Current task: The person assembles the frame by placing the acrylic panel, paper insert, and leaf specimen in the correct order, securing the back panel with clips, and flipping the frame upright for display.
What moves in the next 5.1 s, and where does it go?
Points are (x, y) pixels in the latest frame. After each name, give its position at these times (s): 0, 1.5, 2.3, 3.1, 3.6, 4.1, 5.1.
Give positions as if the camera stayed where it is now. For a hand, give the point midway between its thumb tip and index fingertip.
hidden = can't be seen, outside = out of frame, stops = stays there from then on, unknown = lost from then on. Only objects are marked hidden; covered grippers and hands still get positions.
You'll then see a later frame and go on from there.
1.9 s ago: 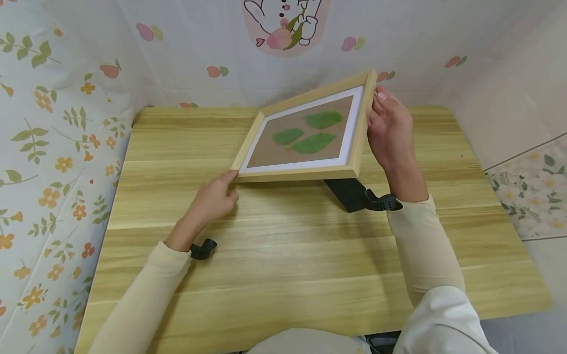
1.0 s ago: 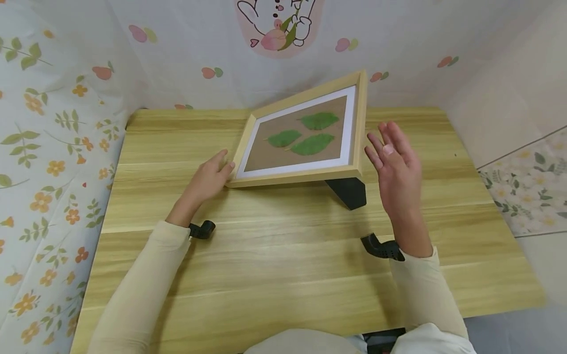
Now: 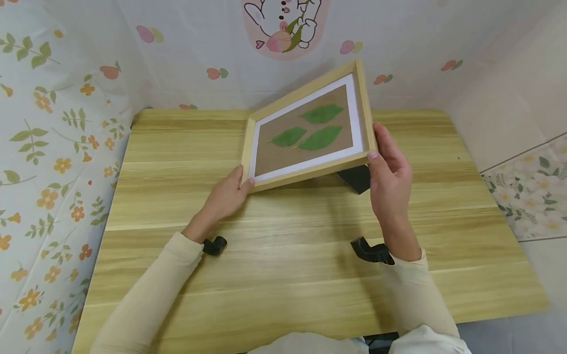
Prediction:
wooden picture frame with green leaves: (306, 132) (313, 133) (315, 132) (309, 124) (309, 120) stops
left hand: (252, 179) (277, 180) (251, 120) (245, 135) (244, 143) (244, 146) (245, 150)
right hand: (379, 138) (400, 106) (397, 122) (392, 96) (392, 90) (391, 89) (387, 95)

